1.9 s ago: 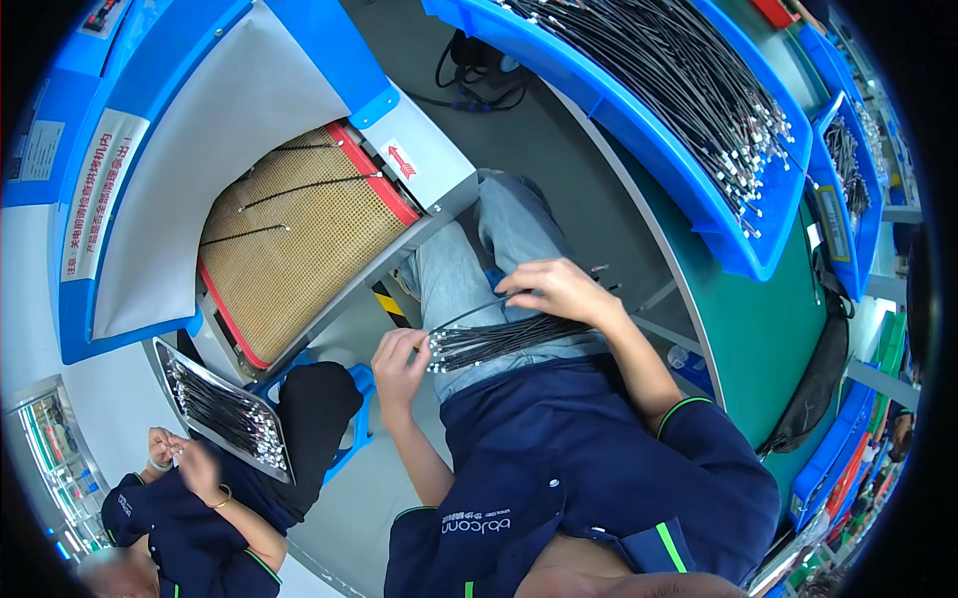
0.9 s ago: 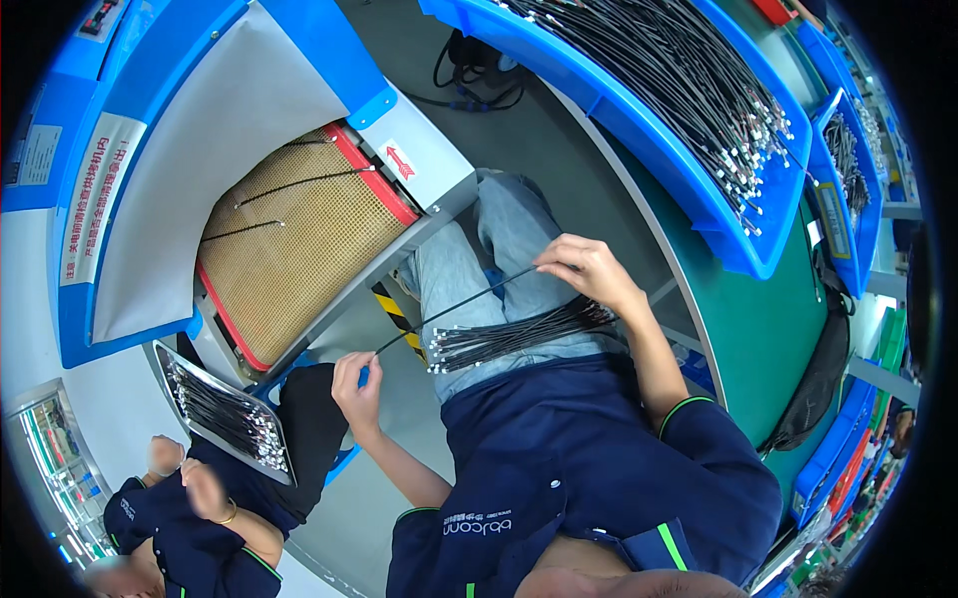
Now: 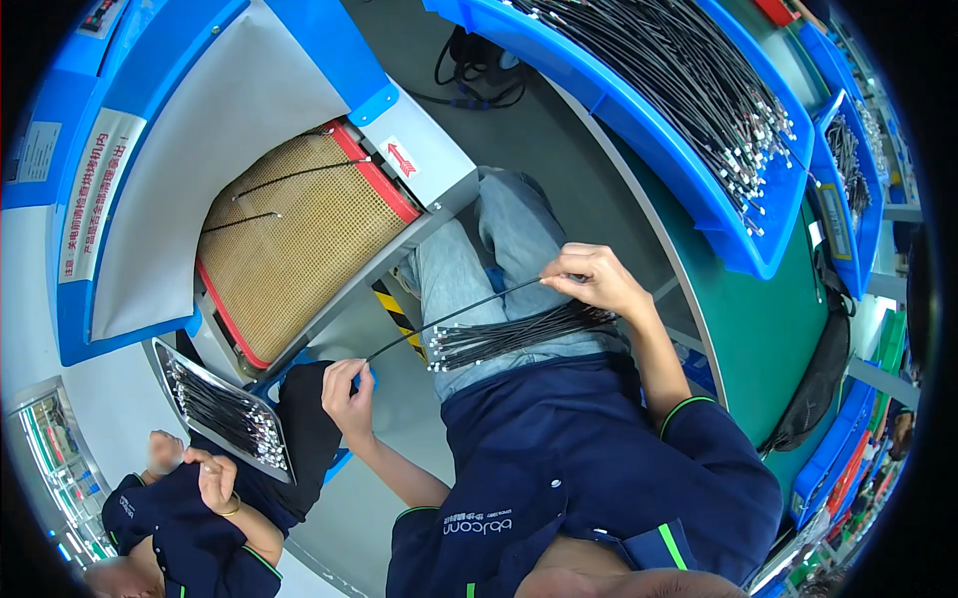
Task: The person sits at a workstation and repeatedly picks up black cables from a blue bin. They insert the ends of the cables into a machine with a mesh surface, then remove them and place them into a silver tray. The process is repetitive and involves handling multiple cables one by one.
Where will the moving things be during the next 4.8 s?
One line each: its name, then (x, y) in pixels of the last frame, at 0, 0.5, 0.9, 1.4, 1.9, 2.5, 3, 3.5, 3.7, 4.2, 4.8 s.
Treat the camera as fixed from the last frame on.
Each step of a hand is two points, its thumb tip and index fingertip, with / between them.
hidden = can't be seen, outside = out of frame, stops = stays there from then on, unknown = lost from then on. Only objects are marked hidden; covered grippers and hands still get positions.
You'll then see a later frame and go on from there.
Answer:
black cable with metal ends: (461, 309) (458, 314) (432, 318) (318, 267) (291, 231) (299, 201) stops
left hand: (364, 366)/(361, 363) (365, 363)/(360, 360) (360, 348)/(355, 344) (279, 265)/(274, 261) (266, 232)/(262, 228) (262, 238)/(252, 224) (430, 324)/(430, 312) (458, 336)/(459, 329) (458, 335)/(457, 328) (458, 332)/(458, 325) (466, 327)/(463, 319)
right hand: (546, 283)/(546, 277) (548, 286)/(548, 279) (542, 276)/(544, 269) (474, 244)/(475, 236) (419, 247)/(421, 238) (442, 253)/(441, 235) (528, 325)/(530, 314) (527, 327)/(529, 317) (526, 321)/(530, 312) (522, 305)/(516, 295) (502, 317)/(498, 309)

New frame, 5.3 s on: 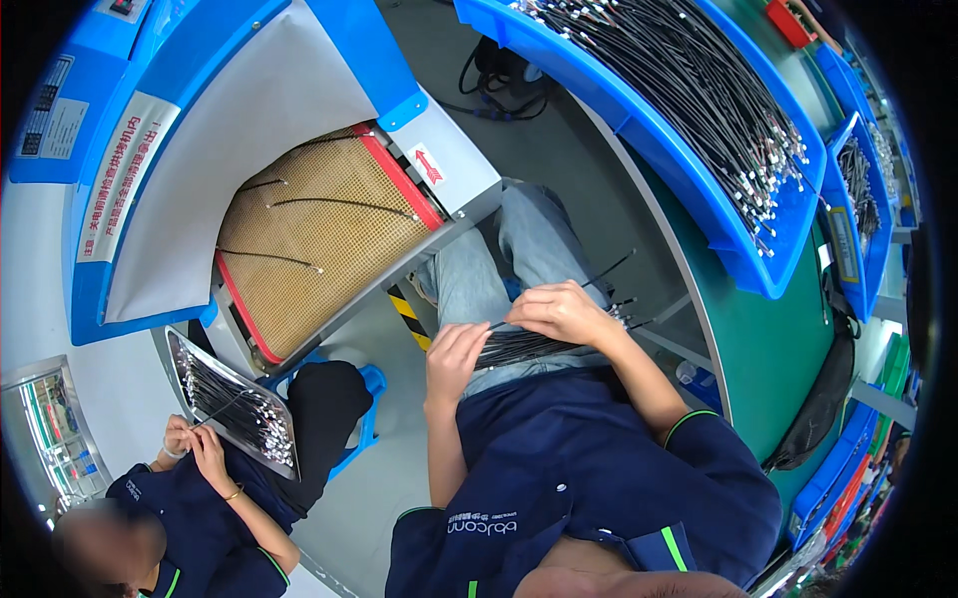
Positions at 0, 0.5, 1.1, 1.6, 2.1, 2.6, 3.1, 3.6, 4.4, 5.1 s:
black cable with metal ends: (549, 300) (548, 302) (547, 303) (523, 304) (486, 298) (483, 301) (480, 310) (481, 311) (361, 231) (339, 202)
left hand: (486, 333)/(483, 325) (482, 334)/(480, 329) (484, 336)/(482, 332) (456, 336)/(454, 331) (394, 351)/(389, 346) (390, 356)/(385, 352) (386, 359)/(382, 355) (384, 358)/(380, 356) (297, 257)/(292, 255) (282, 215)/(276, 208)
right hand: (518, 324)/(517, 318) (516, 324)/(515, 317) (516, 324)/(514, 318) (529, 306)/(527, 299) (565, 281)/(564, 270) (563, 283)/(567, 278) (565, 294)/(565, 288) (564, 300)/(563, 293) (462, 242)/(463, 233) (425, 229)/(425, 214)

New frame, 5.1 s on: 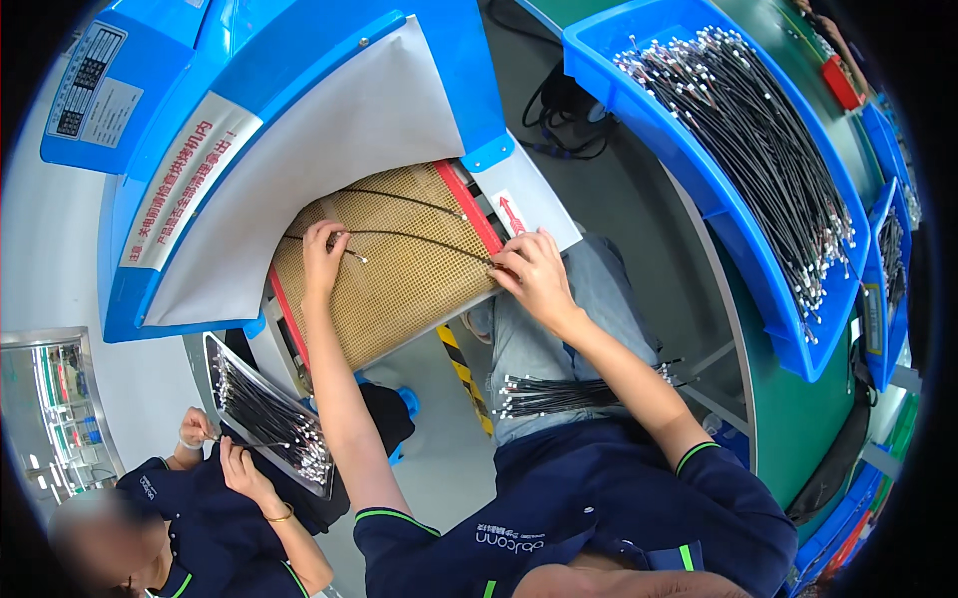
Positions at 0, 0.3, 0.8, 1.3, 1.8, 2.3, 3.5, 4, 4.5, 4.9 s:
black cable with metal ends: (421, 239) (461, 241) stops
left hand: (345, 234)/(339, 226) (359, 261)/(350, 247) (505, 372)/(507, 361) (520, 387)/(520, 371) (522, 385)/(526, 373) (524, 380)/(525, 372) (529, 382)/(527, 372) (531, 383)/(532, 379) (530, 382)/(531, 377) (496, 378)/(495, 374)
right hand: (499, 273)/(500, 259) (551, 321)/(551, 306) (593, 374)/(591, 365) (588, 383)/(593, 375) (592, 373)/(589, 362) (573, 375)/(570, 367) (577, 378)/(572, 370) (576, 382)/(572, 373) (577, 381)/(570, 372) (601, 357)/(601, 348)

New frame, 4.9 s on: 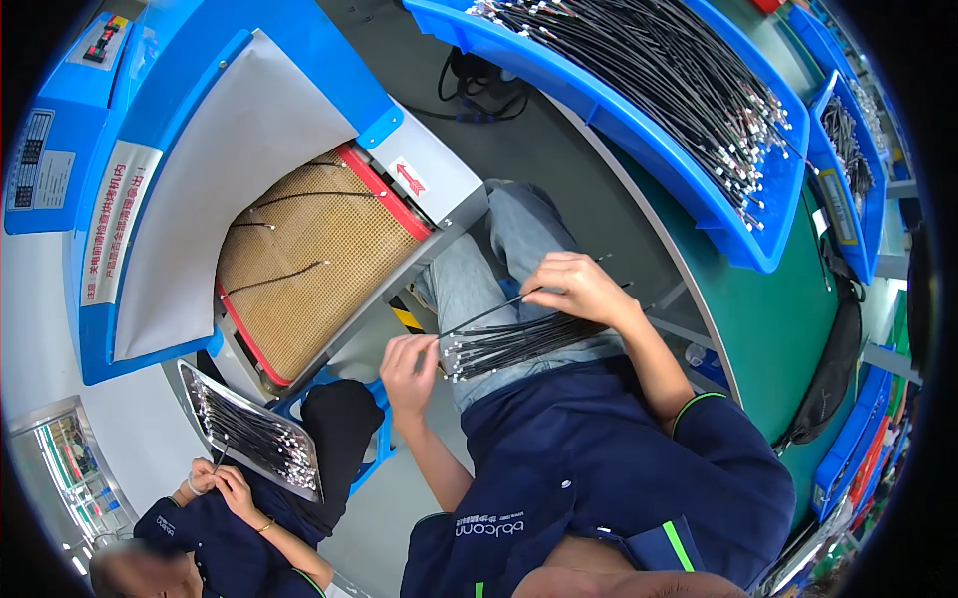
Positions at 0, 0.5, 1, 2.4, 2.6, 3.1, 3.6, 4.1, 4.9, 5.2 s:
black cable with metal ends: (512, 300) (482, 298) (488, 296) (393, 308) (339, 282) (292, 222) (294, 218) (317, 208) stops
left hand: (433, 343)/(430, 338) (387, 362)/(383, 358) (388, 366)/(383, 362) (331, 335)/(327, 332) (297, 303)/(294, 300) (276, 245)/(272, 243) (272, 240)/(264, 230) (407, 313)/(409, 303) (479, 342)/(477, 333) (443, 343)/(445, 339)
right hand: (532, 299)/(530, 290) (560, 277)/(560, 264) (561, 281)/(562, 274) (522, 292)/(524, 283) (477, 277)/(479, 268) (419, 245)/(420, 235) (417, 242)/(415, 227) (534, 328)/(532, 317) (533, 326)/(530, 318) (565, 304)/(556, 293)

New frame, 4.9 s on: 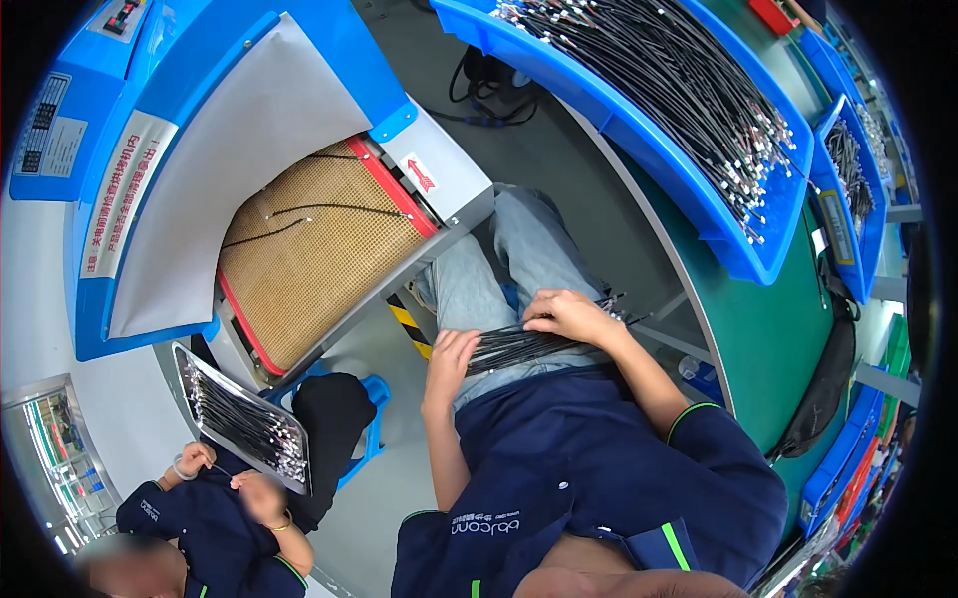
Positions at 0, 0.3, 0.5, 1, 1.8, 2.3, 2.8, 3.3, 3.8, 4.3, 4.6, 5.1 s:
black cable with metal ends: (524, 323) (519, 310) (518, 307) (537, 301) (556, 295) (555, 295) (552, 292) (508, 289) (497, 290) (489, 296) (487, 300) (480, 308)
left hand: (477, 342)/(475, 333) (441, 342)/(442, 338) (435, 342)/(436, 339) (472, 339)/(472, 333) (493, 333)/(493, 329) (492, 327)/(488, 320) (486, 327)/(483, 321) (420, 339)/(416, 337) (402, 344)/(398, 341) (398, 348)/(394, 345) (395, 349)/(391, 346) (391, 350)/(386, 348)
right hand: (532, 328)/(529, 320) (564, 309)/(556, 298) (572, 299)/(563, 289) (543, 307)/(533, 298) (513, 329)/(506, 320) (510, 327)/(508, 319) (510, 320)/(512, 312) (559, 280)/(563, 270) (569, 270)/(567, 261) (568, 273)/(571, 268) (563, 277)/(567, 269) (566, 289)/(568, 280)

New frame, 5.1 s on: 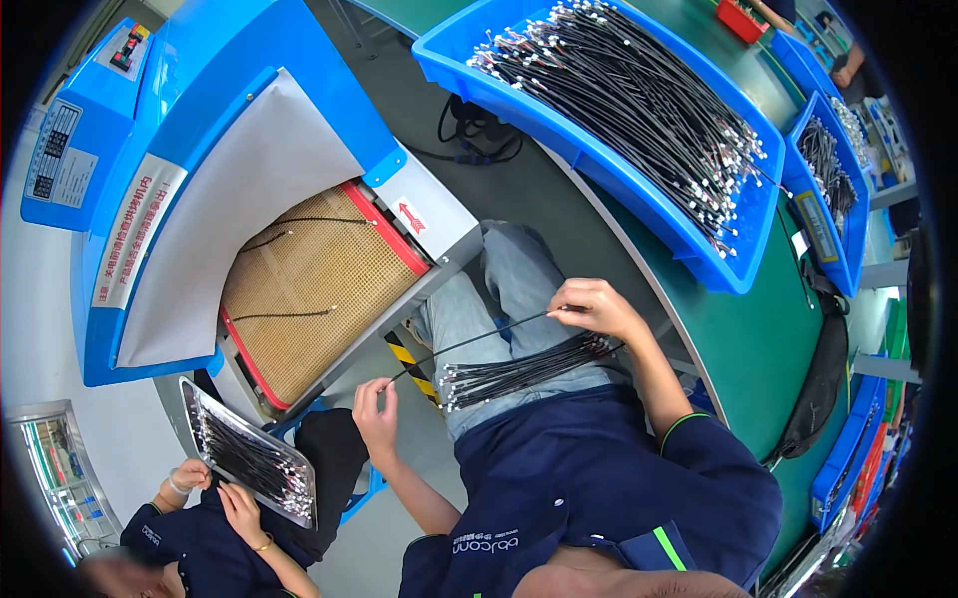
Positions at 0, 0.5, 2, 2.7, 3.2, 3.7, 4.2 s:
black cable with metal ends: (470, 339) (405, 308) (335, 253) stops
left hand: (390, 384)/(385, 382) (333, 339)/(330, 336) (415, 354)/(415, 345) (449, 372)/(447, 360) (462, 363)/(456, 360) stops
right hand: (553, 318)/(554, 310) (506, 294)/(511, 287) (528, 364)/(527, 355) (521, 342)/(516, 333) (498, 345)/(492, 339) stops

